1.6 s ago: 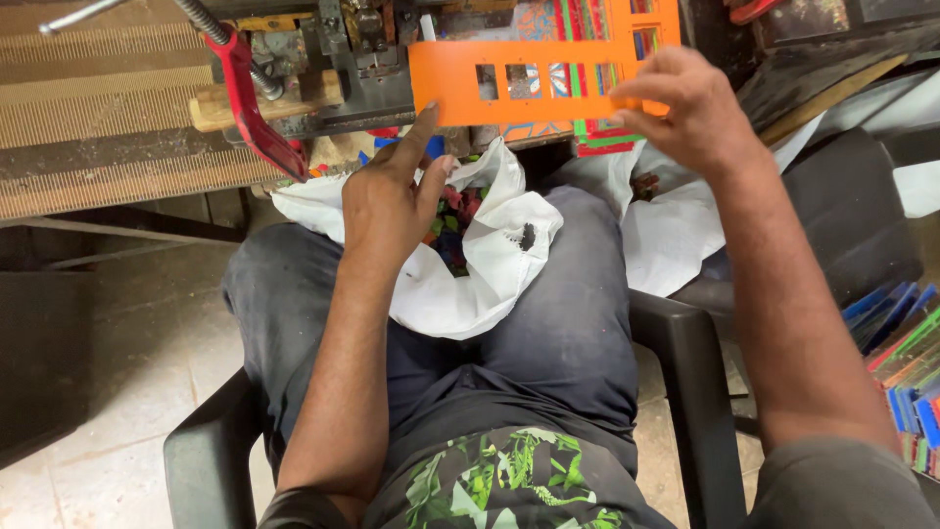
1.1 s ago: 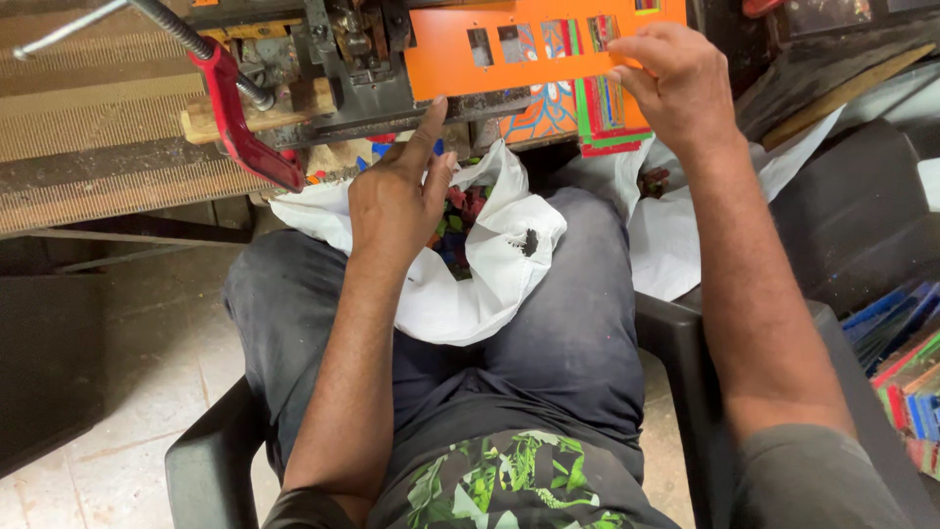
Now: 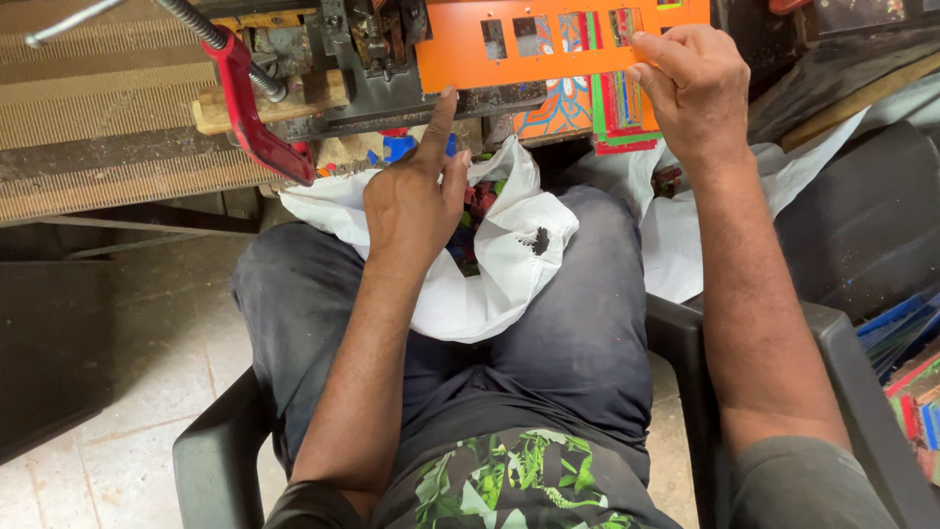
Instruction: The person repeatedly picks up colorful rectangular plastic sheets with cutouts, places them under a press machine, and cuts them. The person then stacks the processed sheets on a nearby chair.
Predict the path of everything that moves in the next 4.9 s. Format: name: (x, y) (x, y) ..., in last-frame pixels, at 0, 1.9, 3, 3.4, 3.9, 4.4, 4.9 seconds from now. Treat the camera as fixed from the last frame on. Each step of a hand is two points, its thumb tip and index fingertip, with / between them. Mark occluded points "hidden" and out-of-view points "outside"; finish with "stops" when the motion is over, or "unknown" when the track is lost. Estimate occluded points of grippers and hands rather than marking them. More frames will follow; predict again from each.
orange plastic sheet with cutouts: (546, 40) (435, 44) (393, 64) (399, 64) (402, 71) (618, 165) outside
left hand: (467, 158)/(445, 91) (435, 145)/(408, 81) (440, 157)/(381, 85) (439, 156)/(378, 86) (442, 153)/(378, 87) (363, 146)/(345, 111) (365, 171)/(367, 160)
right hand: (635, 74)/(643, 47) (616, 49)/(618, 27) (571, 69)/(569, 38) (569, 71)/(566, 41) (570, 71)/(567, 40) (711, 196)/(724, 172) outside

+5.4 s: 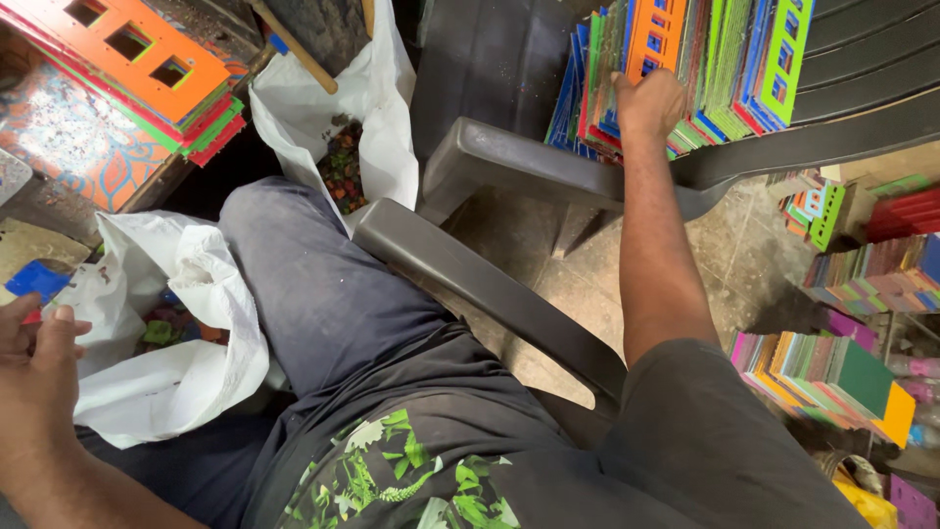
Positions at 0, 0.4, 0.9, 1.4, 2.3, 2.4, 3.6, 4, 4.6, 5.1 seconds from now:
orange plastic sheet with cutouts: (656, 29) (652, 25) (588, 72) stops
orange plastic sheet with cutouts: (126, 41) (126, 41) (126, 41) (123, 9) outside outside outside outside outside outside
left hand: (61, 316)/(38, 310) (72, 315)/(46, 303) (129, 292)/(99, 274) (134, 277)/(107, 258) (14, 263)/outside (18, 253)/outside (32, 264)/outside (41, 259)/outside (10, 284)/outside outside
right hand: (618, 80)/(642, 93) (619, 82)/(643, 89) (302, 58)/(313, 39) (169, 73)/(188, 43) (152, 108)/(108, 87) (131, 101)/(80, 78) (106, 83)/(85, 46) (105, 85)/(90, 41) (72, 120)/(77, 82) (62, 137)/(110, 90)

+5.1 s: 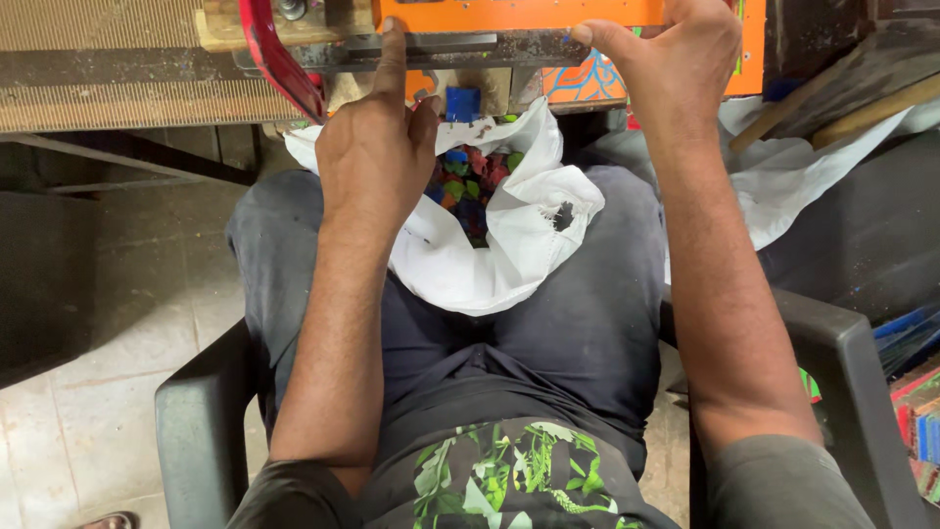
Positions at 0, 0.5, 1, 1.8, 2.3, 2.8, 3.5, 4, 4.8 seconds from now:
orange plastic sheet with cutouts: (517, 13) (520, 16) (516, 17) (496, 13) (499, 18) (499, 25) outside outside outside
orange plastic sheet with cutouts: (746, 44) (746, 44) (746, 44) (746, 44) (746, 44) (746, 44) (746, 44) (746, 44) (717, 45)
left hand: (434, 103)/(381, 21) (434, 103)/(383, 23) (432, 102)/(382, 21) (433, 100)/(384, 11) (432, 95)/(386, 16) (398, 86)/(385, 73) (455, 189)/(451, 175) (448, 148)/(440, 118) (479, 177)/(477, 149)
right hand: (588, 36)/(670, 46) (592, 40)/(669, 47) (592, 41)/(668, 47) (642, 36)/(619, 7) (647, 25)/(624, 9) (654, 38)/(633, 20) (869, 297)/(917, 292) outside (685, 62)/(750, 41)

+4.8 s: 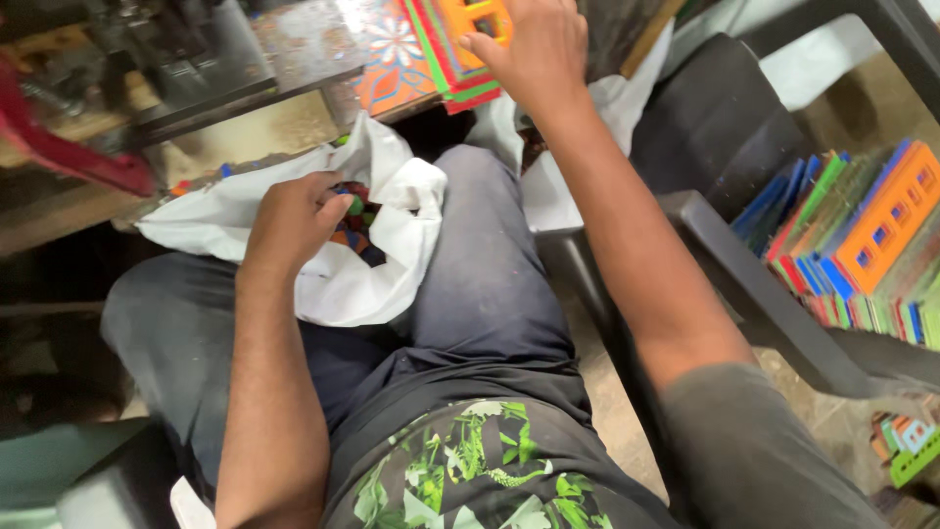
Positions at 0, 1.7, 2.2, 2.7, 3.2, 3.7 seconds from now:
orange plastic sheet with cutouts: (479, 21) (353, 23) (339, 19) stops
left hand: (347, 198)/(338, 176) (297, 115)/(255, 55) (291, 114)/(249, 55) (292, 112)/(251, 53) (295, 117)/(251, 53) (285, 103)/(252, 54)
right hand: (474, 45)/(514, 11) (472, 23)/(487, 2) (455, 8)/(473, 6) (452, 6)/(485, 17) (447, 5)/(488, 18) (451, 6)/(492, 20)

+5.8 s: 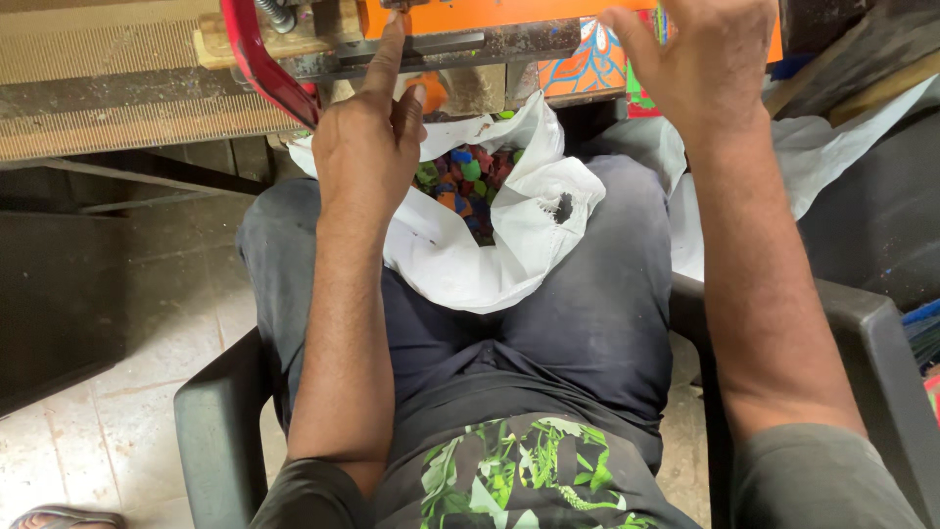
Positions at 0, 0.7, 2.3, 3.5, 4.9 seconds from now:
orange plastic sheet with cutouts: (502, 13) (490, 14) outside outside hidden
orange plastic sheet with cutouts: (773, 32) (773, 32) (773, 32) outside (579, 1)
right hand: (613, 28)/(641, 4) (645, 23)/(639, 17) outside (679, 39)/(734, 14) (688, 18)/(713, 7)

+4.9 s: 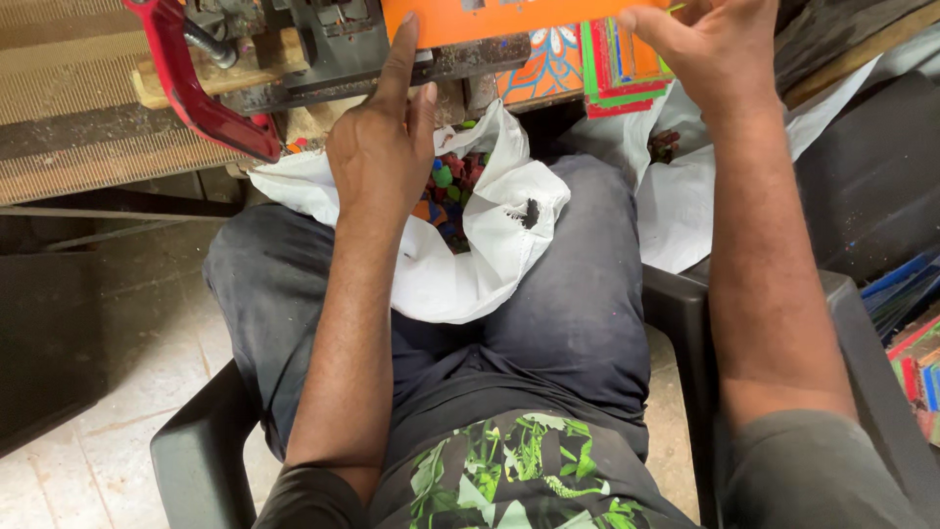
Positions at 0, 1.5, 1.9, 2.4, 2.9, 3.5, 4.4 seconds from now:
orange plastic sheet with cutouts: (521, 15) (490, 23) (507, 17) (511, 14) (455, 16) (457, 19) (447, 19)
left hand: (431, 91)/(402, 21) (426, 110)/(392, 37) (430, 110)/(393, 34) (428, 106)/(390, 34) (357, 101)/(326, 47) stops
right hand: (638, 17)/(661, 4) (623, 22)/(644, 23) (617, 20)/(642, 26) (613, 20)/(652, 34) (553, 29)/(604, 46) (550, 21)/(605, 49) (543, 48)/(562, 13)

